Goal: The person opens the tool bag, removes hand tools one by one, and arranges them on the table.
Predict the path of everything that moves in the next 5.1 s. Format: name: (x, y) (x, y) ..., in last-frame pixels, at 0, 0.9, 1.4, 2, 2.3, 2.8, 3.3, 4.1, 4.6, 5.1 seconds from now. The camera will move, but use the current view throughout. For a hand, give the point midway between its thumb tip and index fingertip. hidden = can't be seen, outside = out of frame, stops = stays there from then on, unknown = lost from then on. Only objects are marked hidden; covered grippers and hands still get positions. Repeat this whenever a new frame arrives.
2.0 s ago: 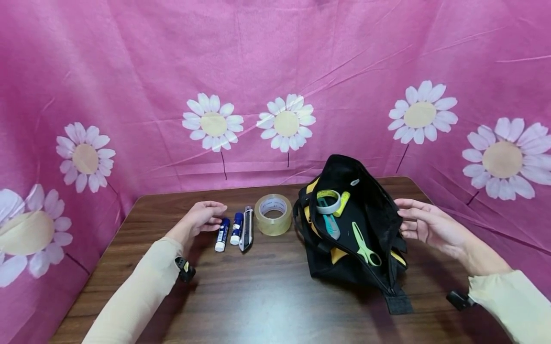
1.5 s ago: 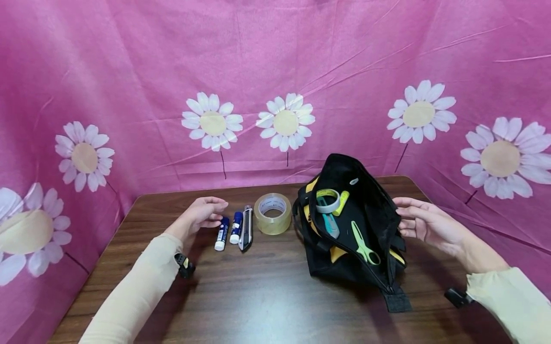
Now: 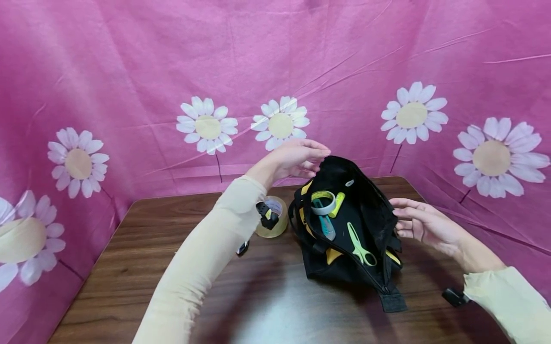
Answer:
light green scissors: (359, 248) (359, 248) (359, 248) (359, 248) (359, 248) (359, 248) (358, 248) (353, 247) (347, 239) (347, 238)
left hand: (337, 152) (386, 142) (385, 170) (370, 208) (369, 214) (371, 218) (368, 224) (367, 230) (366, 227) (368, 223)

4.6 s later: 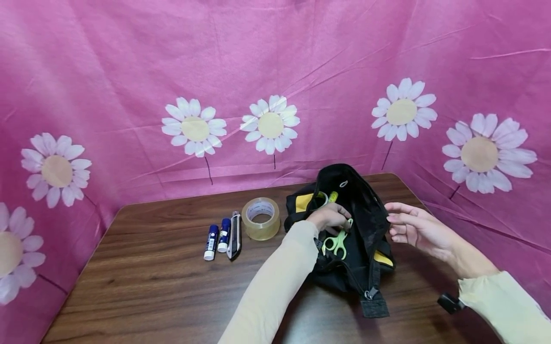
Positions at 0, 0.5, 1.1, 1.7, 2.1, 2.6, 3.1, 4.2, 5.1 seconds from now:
light green scissors: (339, 240) (340, 239) (343, 237) (342, 218) (336, 197) (308, 188) (250, 199) (189, 259) (194, 256)
left hand: (358, 226) (360, 223) (361, 217) (360, 192) (352, 166) (320, 154) (257, 167) (199, 230) (199, 236)

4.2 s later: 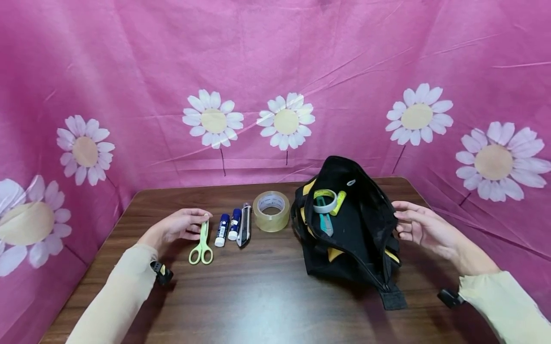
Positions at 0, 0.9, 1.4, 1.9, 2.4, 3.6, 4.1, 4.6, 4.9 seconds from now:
left hand: (213, 218) (212, 224) (210, 220) (211, 218) (218, 207) (309, 173) (353, 171) (369, 171) (366, 178)

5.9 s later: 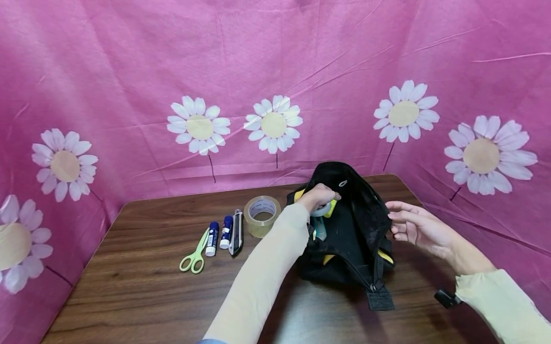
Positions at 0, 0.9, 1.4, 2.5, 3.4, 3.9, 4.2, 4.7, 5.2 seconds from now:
white tape roll with yellow core: (321, 207) (327, 214) (331, 213) (337, 192) (333, 172) (310, 173) (283, 173) (232, 182) (188, 204)
left hand: (344, 201) (346, 216) (352, 212) (357, 191) (343, 164) (316, 160) (288, 162) (233, 172) (188, 198)

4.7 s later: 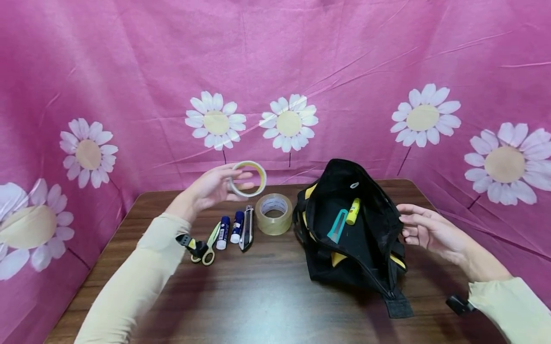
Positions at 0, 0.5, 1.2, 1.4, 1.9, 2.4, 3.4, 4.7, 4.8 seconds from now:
white tape roll with yellow core: (247, 179) (203, 198) (191, 222) (191, 225) (195, 230) stops
left hand: (249, 168) (203, 192) (191, 218) (192, 223) (190, 227) (183, 224) (190, 217) (277, 188) (284, 186)

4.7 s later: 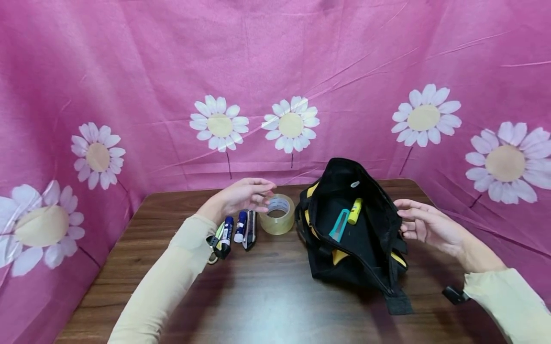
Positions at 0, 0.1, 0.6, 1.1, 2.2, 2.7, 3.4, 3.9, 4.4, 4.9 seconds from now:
left hand: (279, 188) (286, 186) (318, 165) (344, 160) (377, 149) (373, 186) (360, 209) (350, 213) (354, 218) (354, 219)

